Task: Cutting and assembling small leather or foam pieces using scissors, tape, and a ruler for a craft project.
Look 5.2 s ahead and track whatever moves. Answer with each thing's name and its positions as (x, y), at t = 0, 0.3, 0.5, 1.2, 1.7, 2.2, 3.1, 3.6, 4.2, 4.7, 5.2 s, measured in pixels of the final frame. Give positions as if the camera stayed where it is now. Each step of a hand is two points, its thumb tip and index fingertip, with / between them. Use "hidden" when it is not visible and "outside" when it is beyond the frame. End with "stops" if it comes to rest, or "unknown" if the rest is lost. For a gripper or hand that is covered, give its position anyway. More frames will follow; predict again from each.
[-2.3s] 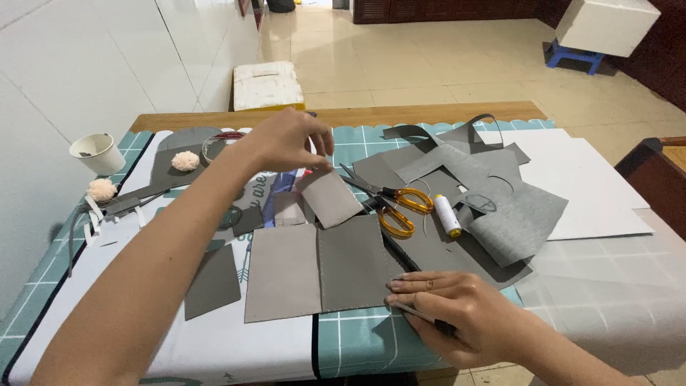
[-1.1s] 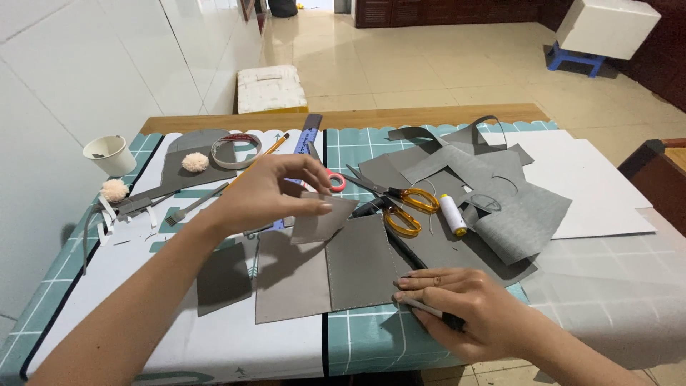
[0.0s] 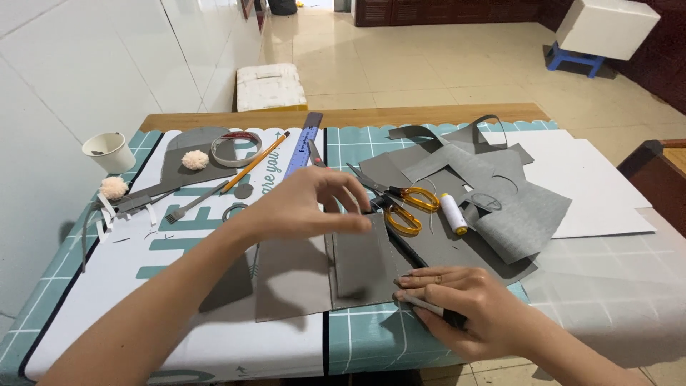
small leather window frame piece: (299, 208) (299, 208) (298, 208) (327, 188) (327, 189) (325, 189) (329, 193) (322, 195) (332, 191) stops
small gray sandpaper piece: (422, 305) (430, 288) (413, 214) (356, 170) (336, 175) hidden hidden hidden hidden hidden (370, 168)
left hand: (371, 228)/(368, 216) (316, 179)/(308, 168) (303, 222)/(299, 192) (337, 191)/(340, 191) (329, 186)/(335, 183) (325, 186)/(328, 201) (329, 187)/(335, 196) (330, 190)/(330, 203) (329, 188)/(335, 190) (326, 184)/(326, 196) (337, 190)/(348, 181)
right hand: (420, 310)/(398, 300) (428, 295)/(402, 289) (403, 227)/(403, 227) (365, 168)/(353, 154) (351, 182)/(330, 166) (346, 186)/(320, 171) (366, 180)/(344, 158) (351, 189)/(324, 172) (365, 186)/(344, 162) (352, 191)/(330, 175) (372, 170)/(361, 155)

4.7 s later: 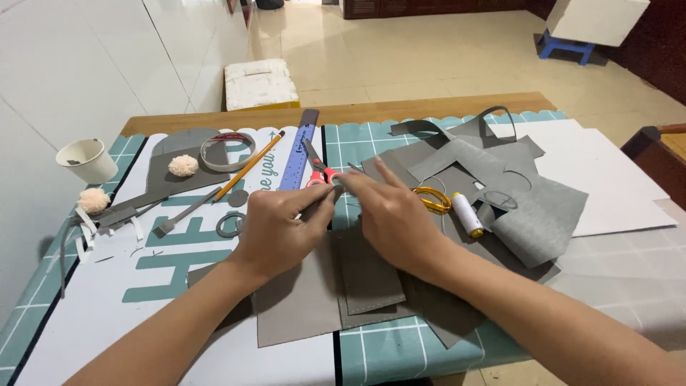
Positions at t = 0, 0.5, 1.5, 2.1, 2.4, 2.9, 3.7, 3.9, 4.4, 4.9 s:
small leather window frame piece: (329, 197) (334, 197) (340, 189) (338, 194) (336, 195) (344, 194) (340, 175) (341, 172) (343, 200) (320, 192)
small gray sandpaper piece: hidden (375, 169) (368, 165) (352, 177) (347, 180) (372, 169) (385, 146) (376, 154) (376, 155) (354, 183)
left hand: (329, 189)/(330, 203) (343, 197)/(356, 187) (336, 187)/(342, 181) (327, 185)/(335, 180) (331, 187)/(338, 181) (341, 191)/(341, 189) (334, 176)/(332, 172) (332, 176)/(334, 170) (359, 203)/(353, 188) (340, 183)/(344, 184)
right hand: (357, 195)/(333, 178) (377, 171)/(365, 154) (375, 170)/(363, 152) (365, 185)/(351, 171) (363, 188)/(347, 171) (383, 168)/(370, 151) (383, 154)/(384, 154) (369, 163)/(357, 161) (371, 163)/(362, 167) (355, 186)/(340, 173)

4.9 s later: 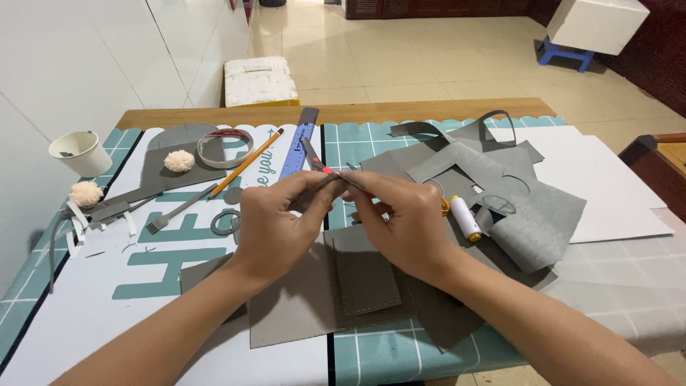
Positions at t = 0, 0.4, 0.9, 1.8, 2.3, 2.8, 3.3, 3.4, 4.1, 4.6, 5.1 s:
small leather window frame piece: (317, 191) (317, 201) (319, 196) (293, 184) (327, 184) (339, 204) (330, 193) (328, 187) (307, 154) (333, 168) (353, 156)
small gray sandpaper piece: (352, 183) (340, 191) (342, 187) (347, 209) (343, 209) (358, 198) (353, 182) (364, 174) (340, 196) (307, 218) (308, 213)
left hand: (338, 183)/(341, 184) (330, 193)/(341, 200) (326, 182)/(339, 179) (311, 169)/(320, 169) (331, 170)/(340, 158) (334, 185)/(332, 173) (328, 188)/(335, 179) (311, 182)/(320, 171) (286, 143)/(281, 138) (306, 155)/(309, 156) (319, 230)/(295, 204)
right hand: (352, 186)/(337, 173) (350, 202)/(335, 179) (352, 198)/(335, 175) (345, 211)/(334, 199) (340, 215)/(336, 224) (366, 203)/(358, 209) (363, 194)/(348, 183) (375, 178)/(361, 166) (345, 206)/(347, 184) (358, 173)/(350, 166) (376, 162)/(369, 158)

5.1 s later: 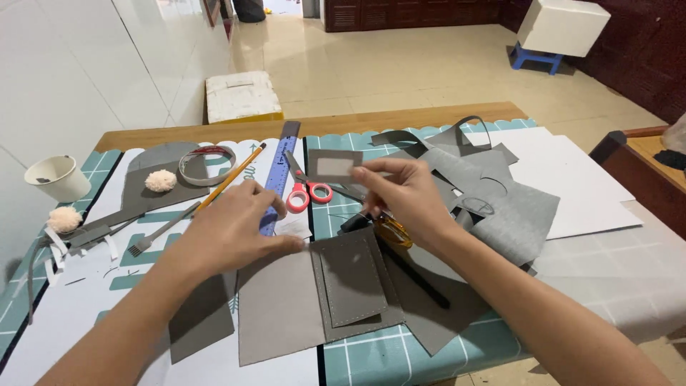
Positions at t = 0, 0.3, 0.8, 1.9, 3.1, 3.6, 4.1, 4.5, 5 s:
gray stitched leather pocket piece: (353, 281) (353, 281) (353, 281) (279, 220) hidden (194, 241) stops
two-tone gray leather wallet body: (317, 294) (317, 294) (317, 294) (242, 231) (136, 265) stops
small leather window frame piece: (334, 167) (358, 145) (378, 142) (374, 148) (320, 276) stops
roll of double-sided tape: (207, 164) (207, 164) (207, 164) (207, 164) (295, 181) (337, 214) (347, 208) (342, 219) (330, 213)
left hand: (305, 243)/(280, 218) (299, 234)/(289, 221) (295, 229)/(275, 202) (224, 178)/(227, 178) (288, 204)/(297, 185) (344, 241)/(357, 218) (342, 218)/(360, 202) (332, 244)/(358, 238) (321, 236)/(340, 231)
right hand: (357, 173)/(350, 169) (378, 153)/(372, 150) (395, 149)/(390, 146) (394, 151)/(391, 161) (352, 181)/(353, 161) (358, 179)/(377, 217) (361, 165)/(393, 215) (361, 173)/(381, 220) (347, 181)/(351, 221)

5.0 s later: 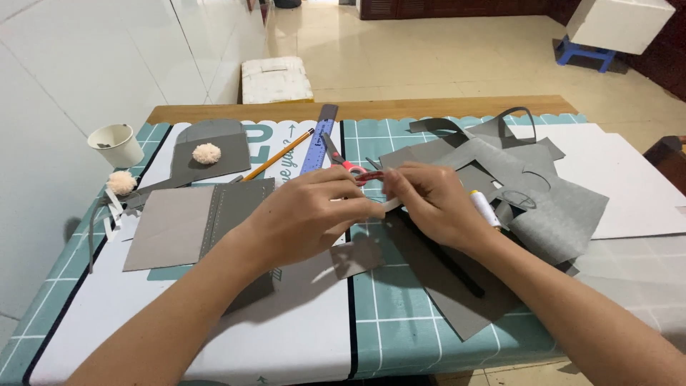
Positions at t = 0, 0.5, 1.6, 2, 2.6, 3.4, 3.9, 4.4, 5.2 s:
roll of double-sided tape: (375, 191) (367, 191) (302, 224) (300, 236) (298, 239) (302, 235) (298, 177) (312, 180) (314, 190)
orange-handled scissors: (423, 215) (423, 215) (423, 215) (423, 215) (423, 215) (419, 200) (418, 194) (427, 192) (413, 195)
left hand: (359, 216)/(378, 213) (368, 223)/(372, 217) (321, 252)/(319, 245) (320, 260)/(312, 254) (321, 263)/(309, 260) (338, 244)/(334, 231) (311, 181)/(314, 165) (325, 182)/(326, 152) (327, 192)/(328, 155)
right hand: (389, 163)/(389, 204) (398, 166)/(393, 202) (380, 220)/(372, 219) (380, 224)/(372, 225) (381, 223)/(372, 222) (380, 204)/(367, 194) (446, 213)/(422, 179) (434, 210)/(433, 190) (421, 210)/(394, 182)

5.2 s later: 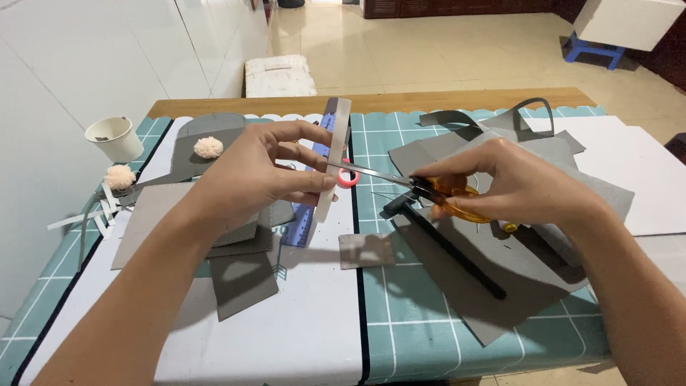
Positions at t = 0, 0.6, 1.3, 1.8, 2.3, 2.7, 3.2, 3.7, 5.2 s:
orange-handled scissors: (431, 189) (432, 188) (444, 151) (435, 157) (411, 168) (421, 156) (411, 166) (392, 202) (389, 202)
short strip of tape: hidden hidden hidden (346, 126) (389, 173) (395, 166) (374, 171) (330, 129) (332, 130)
left hand: (337, 186)/(338, 147) (339, 185)/(344, 153) (318, 209)/(345, 159) (344, 151)/(344, 135) (380, 193)/(383, 179) (375, 181)/(381, 166) (365, 173)/(369, 173) (322, 134)/(331, 137) (325, 136)/(334, 137)
right hand: (437, 206)/(407, 176) (441, 199)/(408, 175) (431, 168)/(440, 144) (432, 175)/(429, 147) (395, 189)/(399, 146) (405, 179)/(407, 139) (400, 182)/(394, 148) (379, 221)/(369, 181) (373, 216)/(357, 184)

